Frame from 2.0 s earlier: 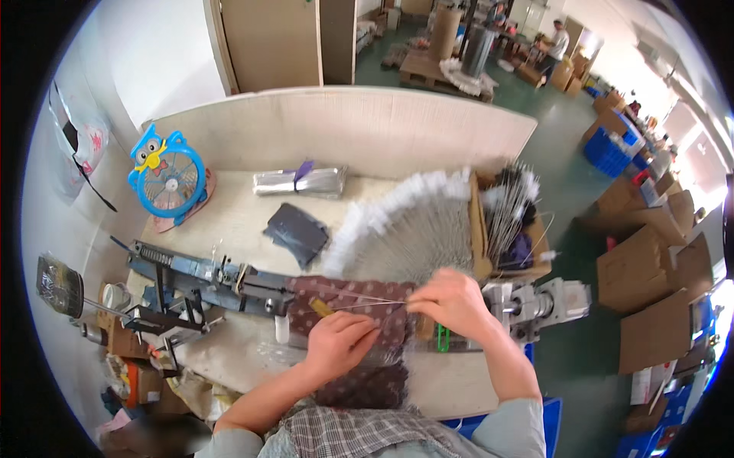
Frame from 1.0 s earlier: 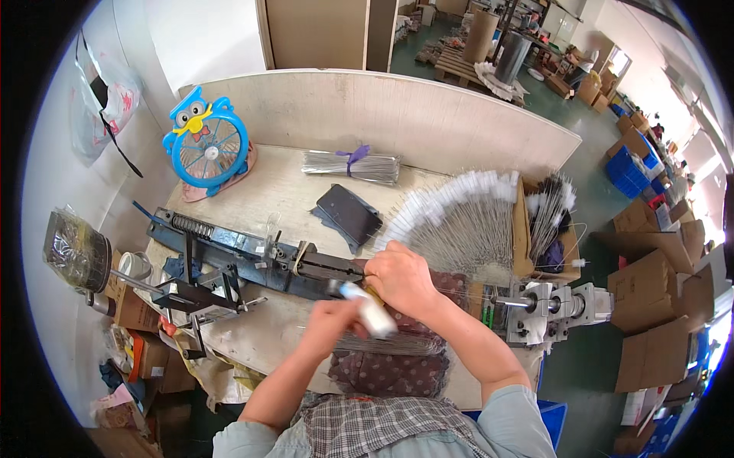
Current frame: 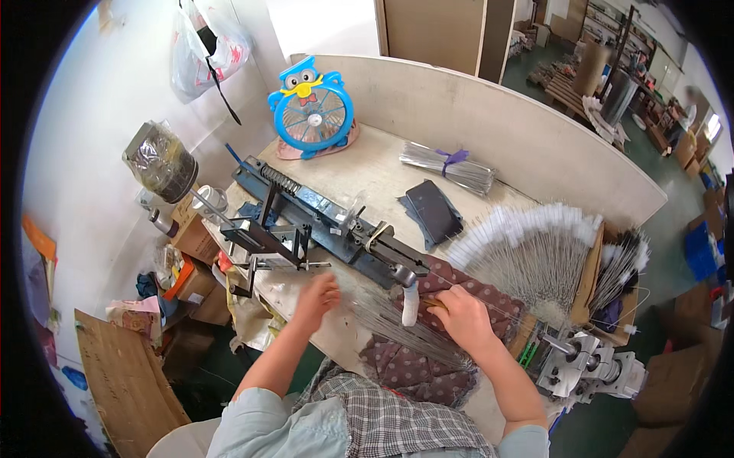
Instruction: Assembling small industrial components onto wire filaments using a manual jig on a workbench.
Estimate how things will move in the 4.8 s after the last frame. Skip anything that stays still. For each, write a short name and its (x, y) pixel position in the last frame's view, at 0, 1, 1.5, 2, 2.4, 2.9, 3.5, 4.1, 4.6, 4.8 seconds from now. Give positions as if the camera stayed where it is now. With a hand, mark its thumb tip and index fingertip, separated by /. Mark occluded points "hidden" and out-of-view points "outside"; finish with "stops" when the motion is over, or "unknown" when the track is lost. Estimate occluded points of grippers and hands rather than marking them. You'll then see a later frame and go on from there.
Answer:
small brass bristle holder: (434, 303) (477, 306) (446, 273) (448, 284) (442, 280) (439, 278) (442, 283) (444, 276) stops
tuft of white bristles: hidden (470, 294) (445, 277) (440, 276) (440, 276) (442, 278) (437, 280) (439, 276) (444, 278) (445, 277)
left hand: (327, 273)/(332, 278) (460, 299)/(466, 302) (437, 282)/(442, 288) (423, 274)/(446, 278) (424, 276)/(441, 277) (434, 284)/(441, 280) (421, 276)/(440, 275) (418, 276)/(437, 279) (435, 282)/(444, 277) (441, 285)/(445, 280)
right hand: (435, 308)/(442, 304) (487, 309)/(488, 299) (454, 279)/(455, 271) (442, 291)/(451, 270) (445, 291)/(450, 276) (449, 296)/(452, 280) (443, 292)/(447, 274) (445, 291)/(450, 276) (454, 296)/(460, 283) (456, 296)/(461, 282)

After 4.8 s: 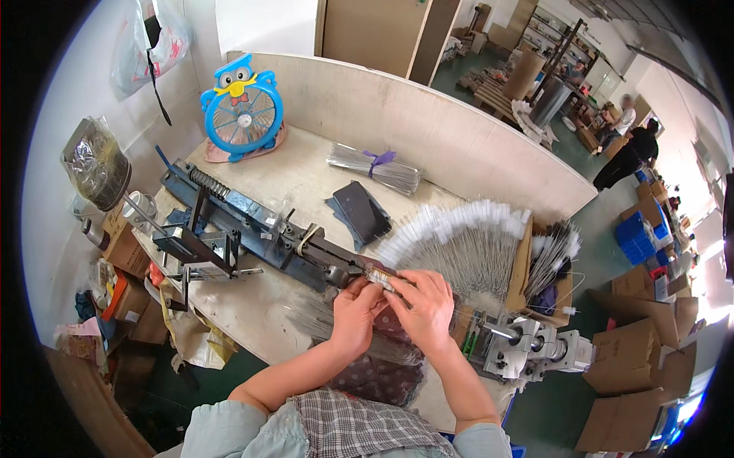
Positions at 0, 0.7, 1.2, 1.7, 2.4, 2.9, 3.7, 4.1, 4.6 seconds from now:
white-wrapped clamp lever: (339, 304) (339, 304) (339, 304) (339, 304) (353, 313) (319, 282) (319, 282) (315, 283) (356, 308)
small brass bristle holder: (381, 279) (382, 281) (376, 286) (369, 293) stops
thin folded metal wire: hidden hidden (417, 298) (447, 303) (447, 303) (447, 303) hidden hidden hidden
thin folded metal wire: hidden hidden hidden hidden hidden hidden (433, 299) (356, 269) (373, 274)
left hand: (375, 285)/(378, 280) (366, 280)/(379, 277) (340, 277)/(373, 279) (206, 286)/(217, 287) (328, 313)/(334, 301) (319, 300)/(350, 328) (411, 331)/(420, 318) (293, 284)/(310, 287) (366, 300)/(360, 307)
right hand: (392, 295)/(395, 281) (390, 293)/(394, 277) (413, 306)/(415, 295) (414, 360)/(416, 353) (428, 367)/(425, 359) (488, 357)/(484, 353) (461, 314)/(465, 308) (361, 275)/(364, 272) (383, 280)/(385, 275)

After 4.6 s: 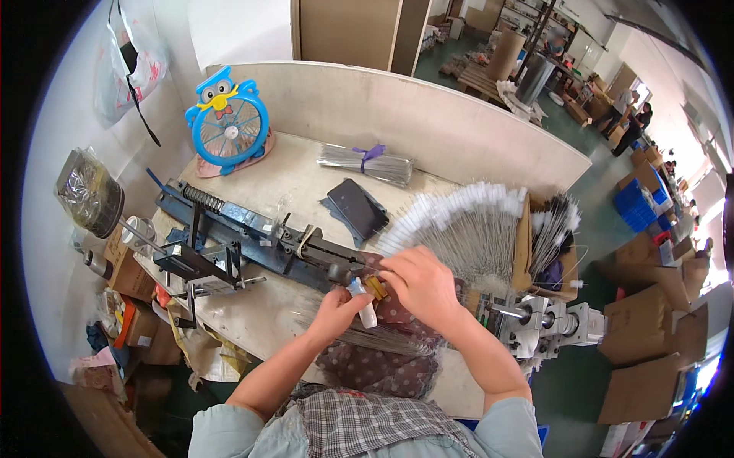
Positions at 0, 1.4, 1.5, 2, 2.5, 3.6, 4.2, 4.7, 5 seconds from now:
small brass bristle holder: (375, 287) (411, 276) (419, 285) (391, 259) (389, 278) stops
tuft of white bristles: hidden (386, 282) (409, 275) (391, 267) (378, 270) stops
left hand: (373, 296)/(367, 304) (386, 293)/(392, 298) (399, 287)/(406, 291) (374, 277)/(380, 280) (367, 272)/(384, 277) (374, 277)/(380, 274) (378, 278)/(385, 276) (376, 278)/(383, 275) (372, 275)/(382, 274)
right hand: (387, 273)/(388, 268) (423, 280)/(425, 271) (430, 287)/(430, 277) (402, 269)/(406, 261) (389, 278)/(394, 272) (393, 286)/(393, 269) (398, 285)/(401, 271) (394, 285)/(395, 269) (400, 287)/(402, 271)

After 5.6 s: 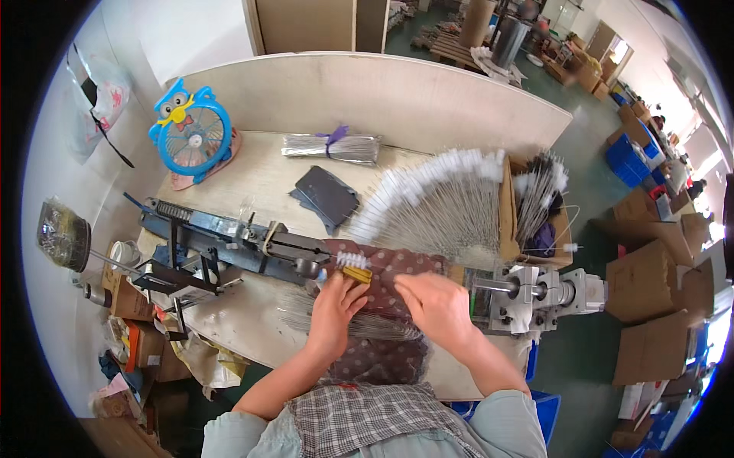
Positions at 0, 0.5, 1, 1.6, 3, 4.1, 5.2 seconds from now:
white-wrapped clamp lever: (322, 278) (322, 278) (322, 278) (322, 278) (278, 274) (330, 293) (330, 293)
small brass bristle holder: (357, 274) (351, 276) (351, 276) (351, 276) (351, 276) (358, 285) (397, 275)
thin folded metal wire: (388, 274) (407, 271) (407, 271) (407, 271) hidden hidden hidden
thin folded metal wire: hidden hidden hidden hidden (335, 256) (411, 270) (411, 270)
left hand: (335, 278)/(348, 270) (165, 315)/(174, 317) (262, 308)/(271, 302) (309, 292)/(336, 307) (273, 260)/(303, 280) (253, 284)/(260, 286) (377, 271)/(385, 272)
right hand: (402, 294)/(403, 285) (404, 323)/(404, 318) (430, 331)/(424, 323) (481, 308)/(476, 298) (341, 260)/(343, 259) (359, 293)/(365, 283) (408, 276)/(406, 263)

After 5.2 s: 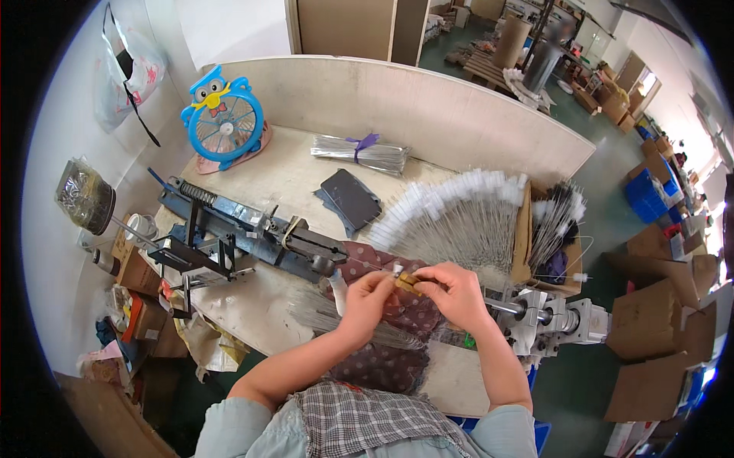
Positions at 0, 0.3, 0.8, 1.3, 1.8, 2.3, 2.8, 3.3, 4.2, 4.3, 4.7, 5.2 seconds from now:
small brass bristle holder: (408, 283) (372, 254) (374, 269) (367, 263) (367, 261) (368, 265) (368, 262) (369, 265) (368, 269) (371, 268) (361, 281) (361, 281)
thin folded metal wire: (373, 264) hidden hidden hidden hidden hidden hidden hidden (392, 278) (393, 277) (421, 280) (421, 280)
tuft of white bristles: (398, 269) (366, 258) (355, 261) (352, 259) (354, 261) (355, 263) (358, 261) (357, 261) (362, 264) (369, 262) (377, 265) (377, 265)
left hand: (389, 277)/(396, 279) (359, 264)/(367, 270) (345, 260)/(370, 263) (363, 269)/(368, 264) (363, 266)/(363, 269) (366, 268)/(369, 267) (366, 269)/(368, 266) (363, 271)/(367, 267) (332, 262)/(362, 270) (332, 263)/(364, 268) (307, 294)/(313, 285) (170, 298)/(180, 302)
right hand: (419, 285)/(418, 272) (379, 259)/(381, 252) (370, 271)/(376, 256) (381, 275)/(378, 262) (381, 277)/(376, 261) (382, 276)/(381, 262) (382, 276)/(383, 262) (383, 278)/(382, 263) (397, 286)/(399, 277) (400, 284)/(401, 276) (417, 329)/(417, 320) (431, 340)/(431, 337)

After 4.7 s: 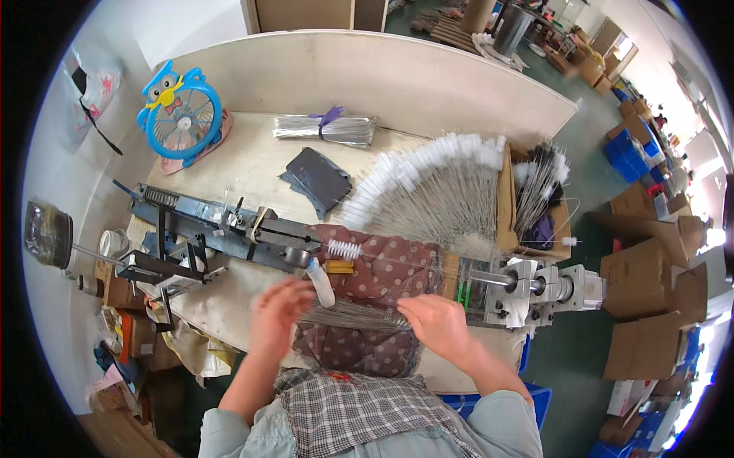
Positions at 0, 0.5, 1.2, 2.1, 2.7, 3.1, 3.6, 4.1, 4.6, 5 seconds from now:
white-wrapped clamp lever: (321, 285) (321, 285) (277, 272) (291, 284) (247, 261) (328, 280) (311, 275) (311, 283) (311, 283) hidden
small brass bristle holder: (339, 267) (339, 267) (339, 267) (339, 267) (339, 267) (339, 267) (333, 268) (342, 284) (381, 255) (366, 254)
thin folded metal wire: hidden hidden hidden (445, 252) (322, 243) (334, 242) (405, 260) stops
tuft of white bristles: hidden hidden hidden hidden hidden hidden hidden hidden (370, 253) (338, 243)
left hand: (283, 288)/(290, 276) (154, 311)/(164, 313) (278, 263)/(299, 274) (431, 249)/(435, 238) (257, 263)/(279, 276) (335, 283)/(321, 290) (328, 287)/(316, 283) (211, 277)/(220, 280) (366, 263)/(375, 263) (340, 255)/(348, 255)
right hand: (403, 311)/(402, 302) (420, 320)/(420, 316) (434, 323)/(430, 315) (458, 262)/(460, 254) (324, 249)/(329, 245) (334, 248)/(335, 243) (344, 271)/(343, 262) (350, 284)/(353, 275) (397, 259)/(396, 248) (382, 253)/(381, 243)

